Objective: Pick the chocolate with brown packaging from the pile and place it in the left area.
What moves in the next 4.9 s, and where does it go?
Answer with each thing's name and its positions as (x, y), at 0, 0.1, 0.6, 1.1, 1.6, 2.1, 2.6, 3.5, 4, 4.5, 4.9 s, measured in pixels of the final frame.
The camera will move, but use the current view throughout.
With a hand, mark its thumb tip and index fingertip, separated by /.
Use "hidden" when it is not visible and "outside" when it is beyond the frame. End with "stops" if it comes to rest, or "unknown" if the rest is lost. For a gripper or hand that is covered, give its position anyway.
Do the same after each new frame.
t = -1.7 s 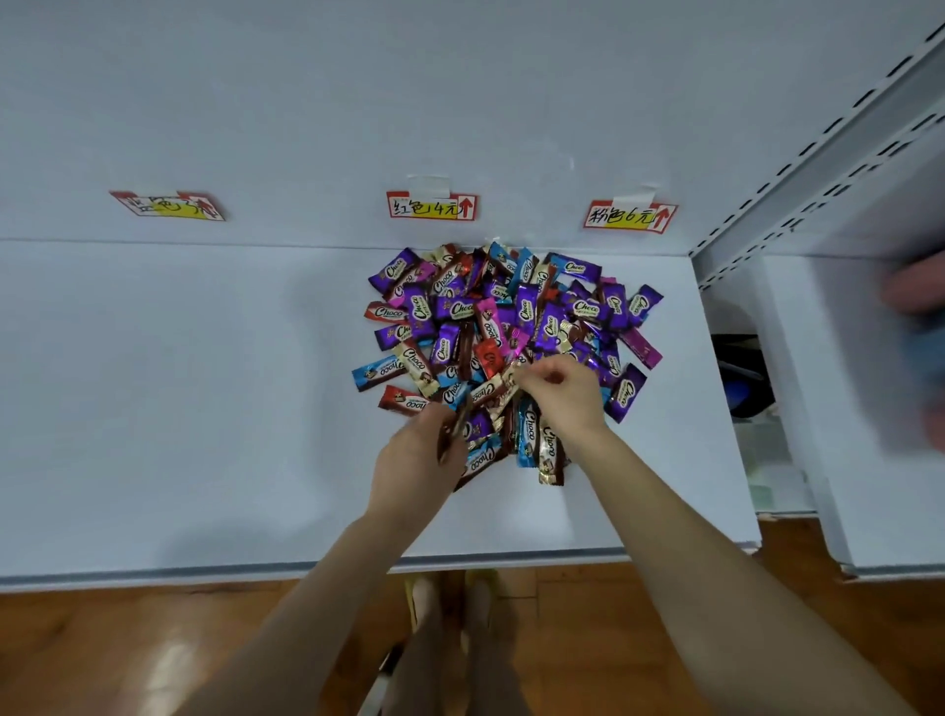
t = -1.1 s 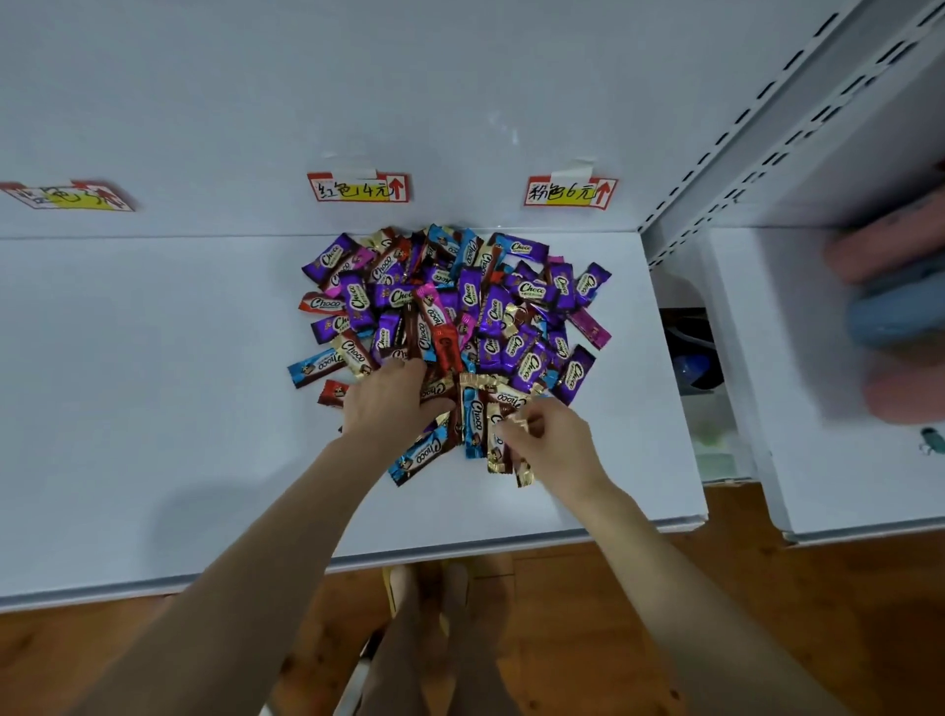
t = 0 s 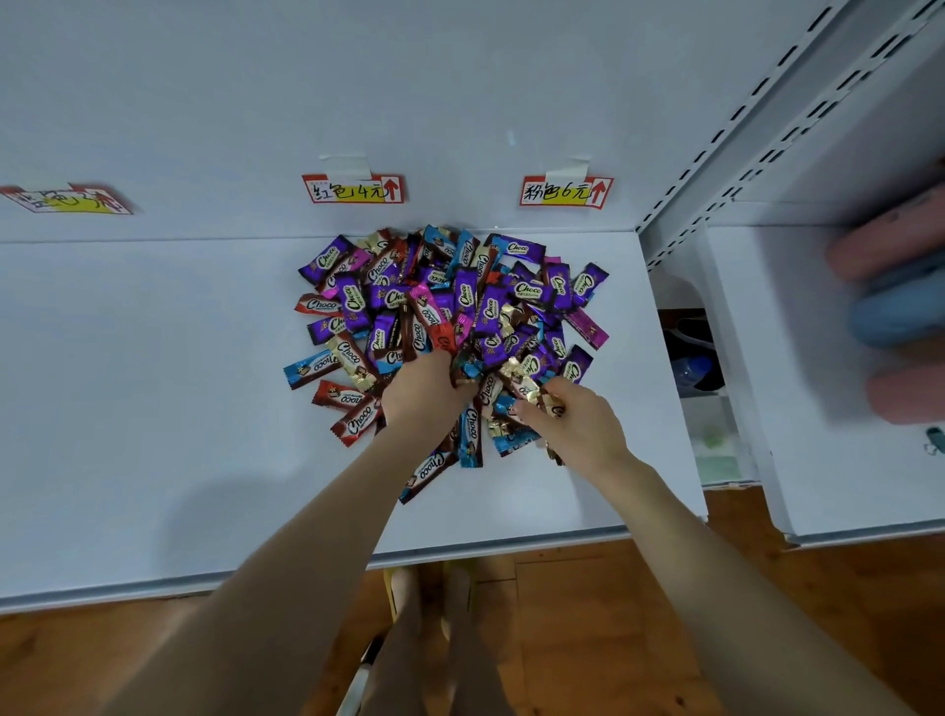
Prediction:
bunch of brown and cream chocolate bars: hidden hidden (340, 342) (407, 398) (451, 416) (305, 355) (334, 353) (444, 402) (376, 367) (34, 472) outside
bunch of brown and cream chocolate bars: (529, 390) (546, 386) (506, 396) (493, 399) (528, 405) (494, 365) (486, 382) (504, 390) (480, 400) (253, 312) outside
left hand: (474, 374)/(448, 385) (474, 373)/(453, 389) (360, 336)/(363, 350) (425, 384)/(418, 396) (467, 418)/(453, 418) (334, 339)/(326, 371) (350, 360)/(333, 367) (449, 403)/(429, 394) (399, 370)/(394, 384) (170, 402)/(156, 429) outside
right hand: (517, 397)/(533, 408) (531, 394)/(538, 405) (501, 410)/(514, 417) (490, 406)/(516, 414) (528, 426)/(527, 423) (509, 390)/(511, 402) (507, 382)/(516, 376) (485, 401)/(512, 400) (476, 409)/(494, 402) (321, 316)/(353, 313) outside

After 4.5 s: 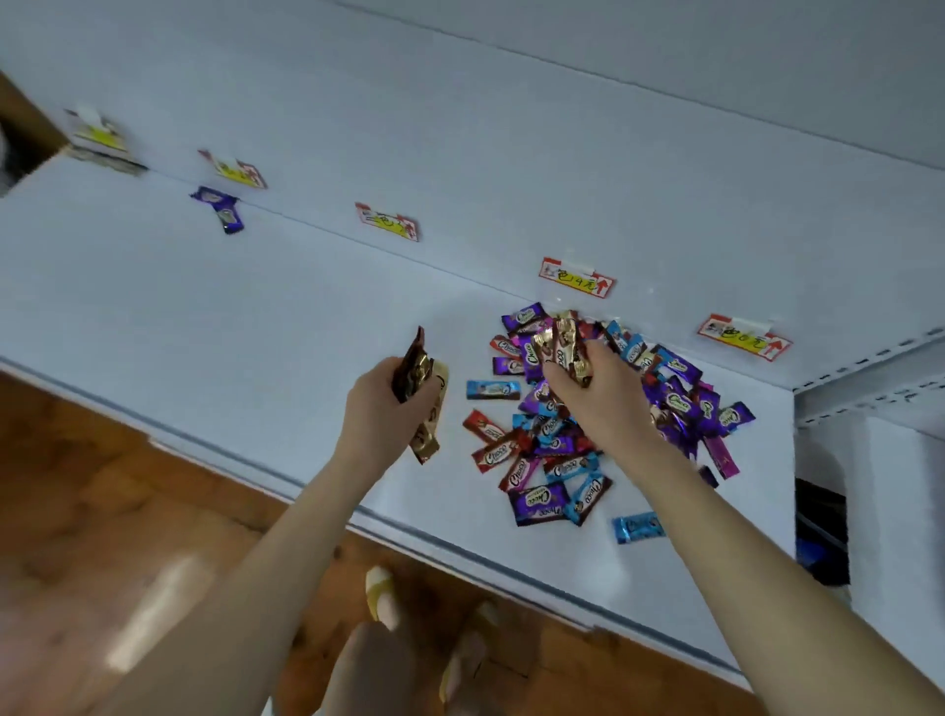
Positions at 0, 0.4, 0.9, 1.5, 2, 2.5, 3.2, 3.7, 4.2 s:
bunch of brown and cream chocolate bars: (421, 387) (35, 352) outside outside outside outside outside hidden hidden
bunch of brown and cream chocolate bars: (565, 348) (190, 255) outside outside outside outside outside hidden hidden
left hand: (434, 375)/(427, 389) (120, 349)/(117, 359) outside outside (57, 180)/(56, 177) (46, 197)/(48, 175) (114, 238)/(145, 246) (326, 376)/(342, 363) (496, 435)/(512, 417)
right hand: (545, 360)/(565, 367) (267, 281)/(301, 285) (54, 227)/(84, 227) (48, 168)/(79, 167) (78, 172)/(105, 170) (70, 175)/(100, 162) (244, 244)/(287, 239) (451, 383)/(484, 381) (630, 483)/(659, 476)

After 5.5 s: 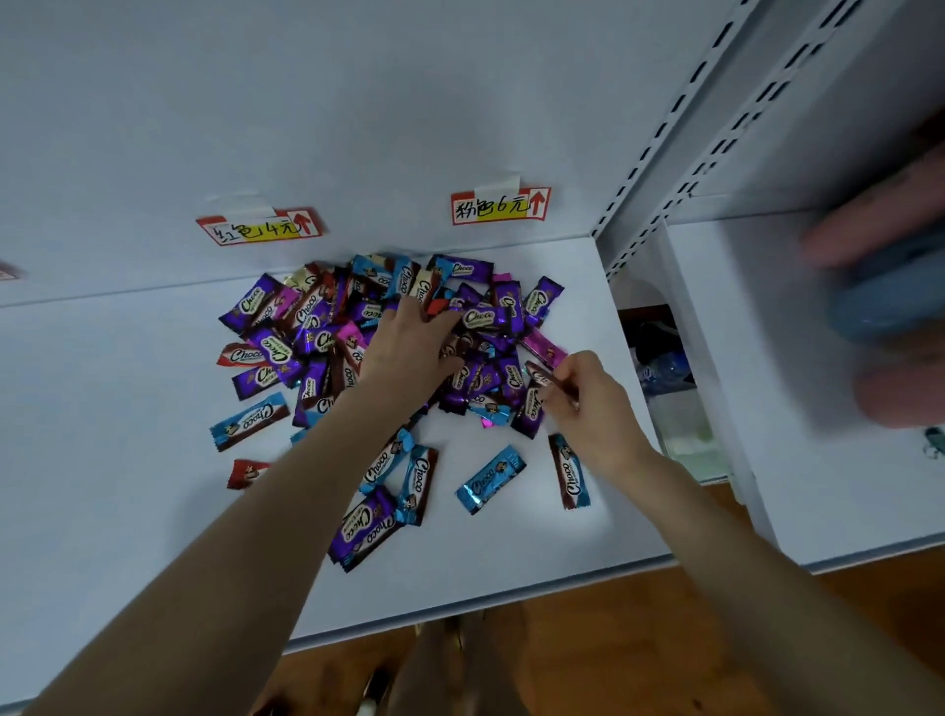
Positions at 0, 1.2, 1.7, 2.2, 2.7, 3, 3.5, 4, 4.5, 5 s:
bunch of brown and cream chocolate bars: hidden hidden (406, 363) (406, 278) (343, 306) (315, 392) (265, 377) (305, 285) (292, 358) hidden
bunch of brown and cream chocolate bars: (549, 379) (487, 338) (476, 308) (460, 368) (498, 349) (459, 349) (344, 320) (407, 360) (395, 324) (404, 274)
left hand: (461, 353)/(452, 298) (423, 345)/(409, 345) (397, 366)/(382, 346) (429, 280)/(396, 278) (364, 319)/(351, 325) (330, 398)/(327, 388) (263, 374)/(267, 380) (316, 285)/(302, 274) (296, 375)/(283, 361) (359, 325)/(311, 329)
right hand: (546, 381)/(555, 377) (456, 342)/(477, 358) (453, 335)/(460, 336) (445, 387)/(458, 384) (479, 377)/(481, 355) (450, 375)/(450, 373) (347, 325)/(335, 311) (393, 365)/(391, 358) (380, 340)/(397, 338) (390, 276)/(404, 290)

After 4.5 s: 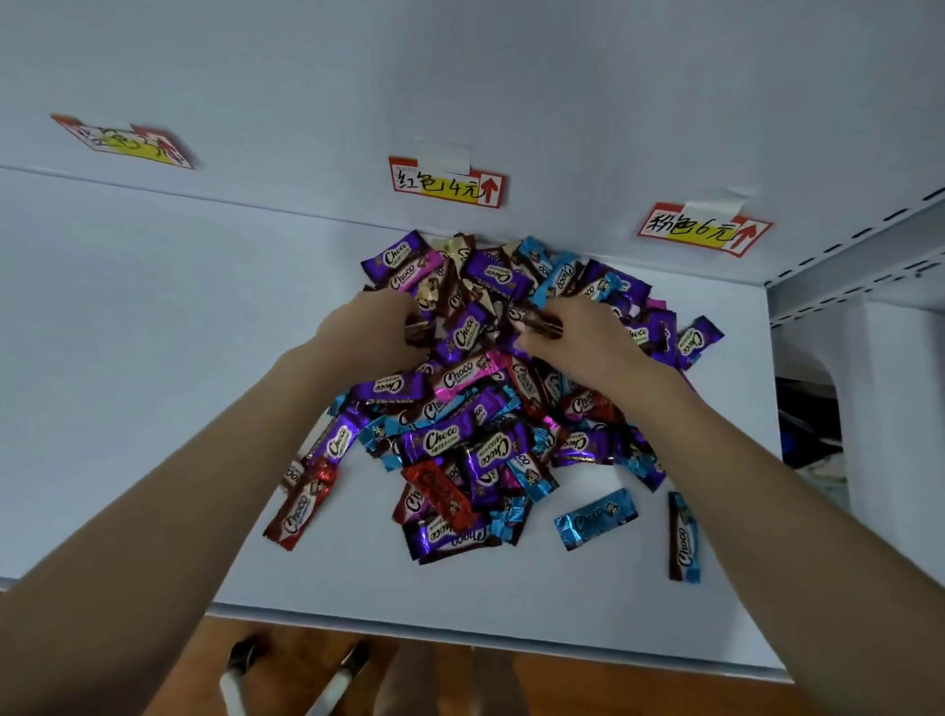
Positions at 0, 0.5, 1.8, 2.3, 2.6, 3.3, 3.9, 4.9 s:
bunch of brown and cream chocolate bars: (421, 325) hidden (456, 256) (412, 243) (474, 242) (380, 249) (487, 252) (304, 342)
bunch of brown and cream chocolate bars: (534, 320) (564, 272) (531, 266) (536, 281) (528, 277) (501, 314) (592, 284) (556, 301)
left hand: (422, 344)/(410, 325) (497, 311)/(451, 301) (471, 274)/(438, 271) (420, 247)/(415, 270) (478, 239)/(465, 234) (399, 265)/(397, 277) (511, 258)/(464, 259) (322, 353)/(313, 329)
right hand: (517, 333)/(532, 336) (550, 270)/(561, 289) (510, 269)/(530, 297) (526, 289)/(543, 303) (509, 284)/(536, 280) (491, 339)/(483, 289) (564, 297)/(562, 295) (514, 317)/(543, 287)

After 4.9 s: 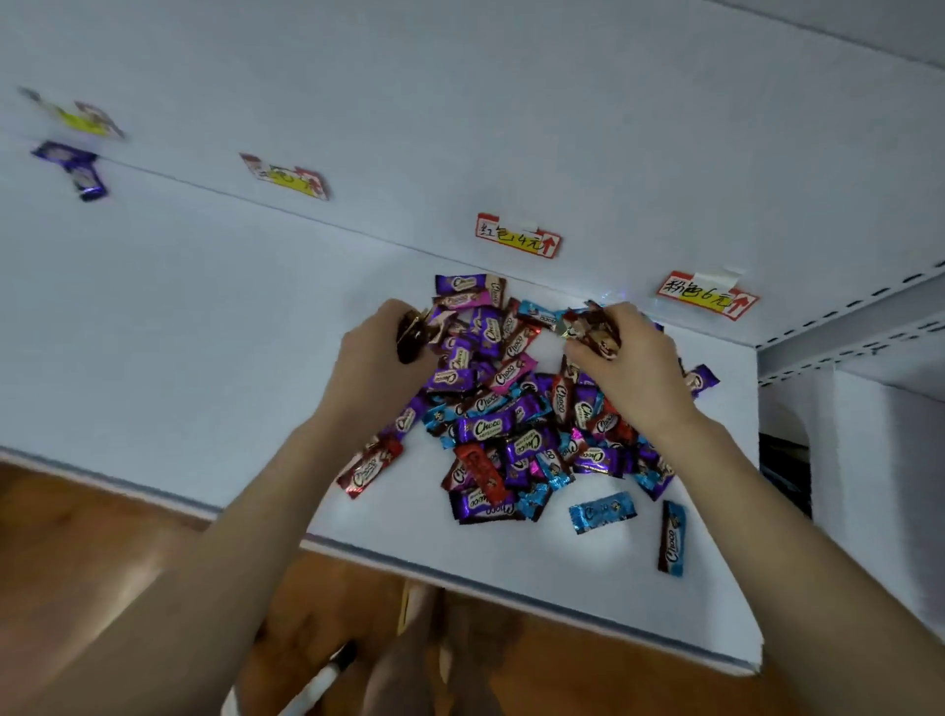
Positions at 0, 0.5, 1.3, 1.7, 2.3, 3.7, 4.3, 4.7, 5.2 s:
bunch of brown and cream chocolate bars: (413, 334) outside outside outside outside hidden hidden hidden hidden
bunch of brown and cream chocolate bars: (594, 331) (196, 302) outside outside outside hidden hidden hidden hidden
left hand: (424, 343)/(421, 325) outside outside outside outside outside/(13, 316) (336, 421)/(351, 404) (480, 323)/(478, 315) (486, 325)/(457, 309)
right hand: (562, 337)/(584, 320) (172, 326)/(197, 291) outside outside outside (182, 407)/(243, 404) (507, 500)/(551, 492) (577, 425)/(590, 422) (556, 352)/(580, 369)

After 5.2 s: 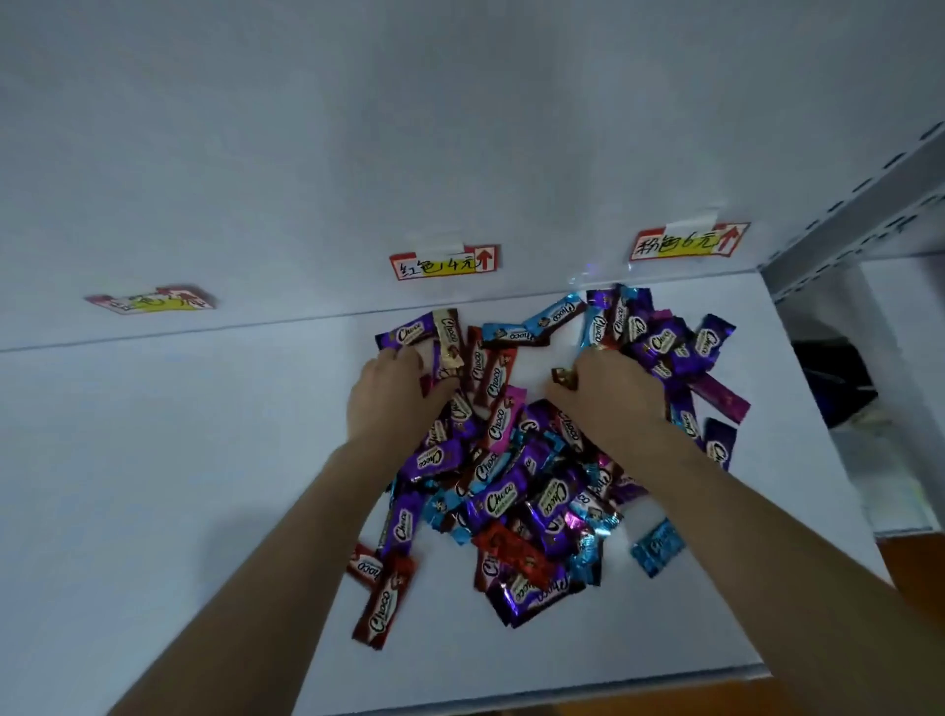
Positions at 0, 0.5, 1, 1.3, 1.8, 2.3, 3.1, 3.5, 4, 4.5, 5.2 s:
few brown and cream chocolate bars: (447, 343) (466, 328) (558, 327) (633, 348) (572, 353) (603, 420) (564, 378) hidden hidden hidden hidden
few brown and cream chocolate bars: (564, 378) (613, 382) (644, 385) (674, 442) (695, 350) (733, 434) (711, 461) (615, 444) (628, 443) (603, 423) (487, 421)
left hand: (453, 372)/(414, 365) (477, 339)/(445, 338) (551, 336)/(551, 327) (649, 370)/(631, 346) (580, 358)/(558, 344) (612, 421)/(612, 407) (577, 370)/(567, 363) (548, 460)/(533, 409) (455, 449)/(438, 439) (464, 457)/(425, 429) (379, 447)/(362, 419)
right hand: (542, 373)/(577, 380) (615, 364)/(607, 381) (631, 390)/(645, 352) (648, 435)/(660, 407) (670, 349)/(682, 363) (687, 426)/(716, 437) (665, 448)/(685, 449) (584, 439)/(595, 414) (601, 448)/(618, 456) (583, 422)/(615, 445) (467, 433)/(465, 408)

